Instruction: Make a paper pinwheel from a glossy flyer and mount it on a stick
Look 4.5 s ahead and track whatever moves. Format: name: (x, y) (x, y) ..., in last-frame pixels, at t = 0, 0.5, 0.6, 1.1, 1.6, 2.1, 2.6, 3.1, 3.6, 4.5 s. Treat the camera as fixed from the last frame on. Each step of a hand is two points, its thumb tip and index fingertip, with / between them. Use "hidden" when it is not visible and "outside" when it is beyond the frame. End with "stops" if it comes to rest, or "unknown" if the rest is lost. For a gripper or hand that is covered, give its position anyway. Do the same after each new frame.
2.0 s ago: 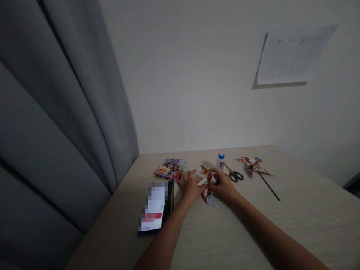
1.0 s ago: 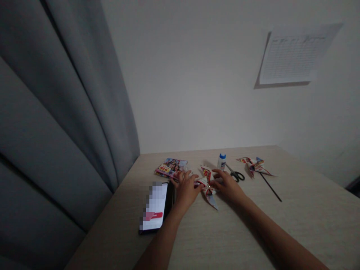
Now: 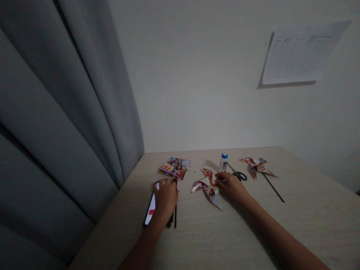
thin dark stick: (175, 205) (181, 202) (179, 202) (175, 205) (183, 196) (187, 190) (186, 189) (186, 190) (191, 179) (193, 181)
left hand: (175, 190)/(177, 189) (178, 189)/(179, 189) (177, 189)/(178, 189) (177, 191)/(179, 192) (187, 184)/(189, 186) (190, 182)/(192, 184) (192, 183)/(192, 183) (189, 183)/(191, 185) (190, 179)/(193, 179) (196, 181)/(198, 180)
right hand: (217, 181)/(215, 178) (217, 181)/(215, 178) (217, 181)/(215, 177) (217, 181)/(215, 178) (214, 182)/(214, 174) (213, 184)/(212, 173) (213, 186)/(210, 177) (214, 189)/(210, 182) (216, 181)/(213, 180) (214, 183)/(211, 183)

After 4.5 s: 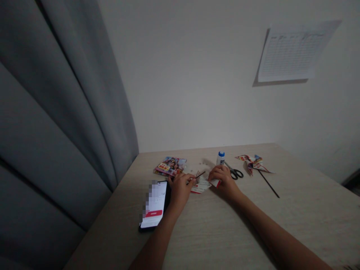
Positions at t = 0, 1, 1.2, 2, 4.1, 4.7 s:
right hand: (212, 182)/(208, 182) (215, 180)/(209, 178) (213, 179)/(209, 178) (212, 180)/(208, 177) (212, 188)/(214, 188) (210, 188)/(213, 187)

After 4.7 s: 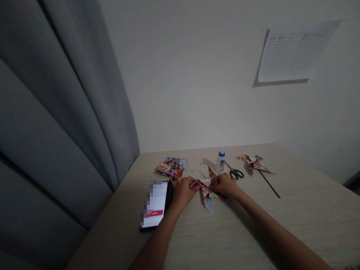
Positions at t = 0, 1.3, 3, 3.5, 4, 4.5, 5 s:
left hand: (198, 187)/(196, 182) (198, 188)/(192, 173) stops

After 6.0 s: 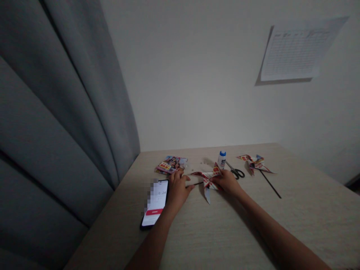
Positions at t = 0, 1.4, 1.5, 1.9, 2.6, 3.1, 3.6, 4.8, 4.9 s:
folded flyer pinwheel head: (208, 180) (205, 163) (205, 162) (207, 161) (208, 159) (205, 158) (200, 159) (205, 148) (208, 146)
thin dark stick: (191, 185) (192, 181) (192, 180) (198, 181) (202, 180) (203, 182) (206, 184) (211, 176) (213, 175)
left hand: (192, 187)/(190, 180) (190, 183)/(191, 184) (190, 182)/(192, 183) (196, 184)/(197, 185) (198, 184)/(201, 184) (198, 185)/(200, 183) (187, 179)/(189, 176) (208, 183)/(209, 183) (209, 182)/(210, 181)
right hand: (212, 180)/(214, 180) (216, 173)/(220, 169) (216, 174)/(220, 172) (209, 181)/(207, 179) (204, 180)/(204, 181) (205, 181)/(207, 180) (207, 181)/(206, 182) (213, 173)/(212, 175) (214, 171)/(213, 174)

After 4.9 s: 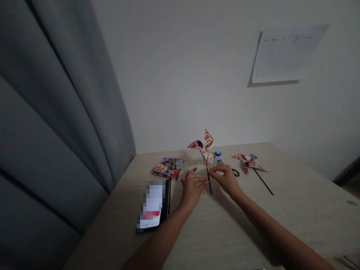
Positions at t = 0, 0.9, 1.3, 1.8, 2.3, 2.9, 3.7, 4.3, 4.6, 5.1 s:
folded flyer pinwheel head: (204, 147) (233, 147) (231, 149) (232, 157) (235, 162) (236, 161) (243, 159) (252, 157) (256, 156) (257, 157)
thin dark stick: (209, 175) (234, 171) (239, 171) (243, 177) (245, 178) (248, 178) (256, 172) hidden hidden hidden
finished paper pinwheel on a stick: (249, 164) (249, 164) (249, 164) (249, 164) (249, 164) (251, 161) (258, 158) (267, 156) (271, 156) (273, 157)
left hand: (205, 183)/(206, 181) (230, 178)/(232, 178) (237, 177)/(239, 177) (240, 180)/(241, 179) (240, 181)/(240, 177) (241, 182)/(240, 175) (246, 185)/(246, 176) (258, 186)/(258, 178) (260, 183)/(261, 176) (257, 184)/(257, 176)
right hand: (209, 172)/(209, 174) (235, 169)/(233, 171) (239, 169)/(239, 172) (243, 173)/(243, 173) (245, 173)/(245, 172) (248, 176)/(246, 172) (260, 174)/(254, 171) (271, 172)/(265, 169) (277, 172)/(270, 169) (271, 169)/(266, 166)

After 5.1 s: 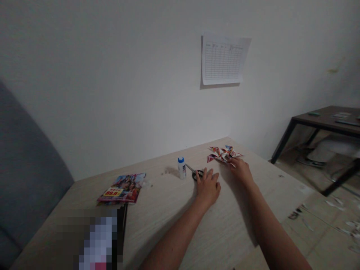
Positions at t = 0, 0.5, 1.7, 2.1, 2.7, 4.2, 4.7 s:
glossy flyer square: (123, 187) (123, 187) (123, 187) (123, 187) (120, 193) (154, 188) (163, 190)
left hand: (219, 183)/(219, 174) (201, 195)/(201, 183) (147, 205)/(144, 197) (138, 202)/(134, 193) (127, 206)/(130, 202) (161, 201)/(163, 197) (162, 204)/(163, 198)
right hand: (230, 165)/(226, 162) (202, 178)/(199, 179) (159, 203)/(155, 203) (160, 203)/(155, 204) (160, 202)/(155, 204) (167, 186)/(172, 184) (177, 188)/(175, 182)

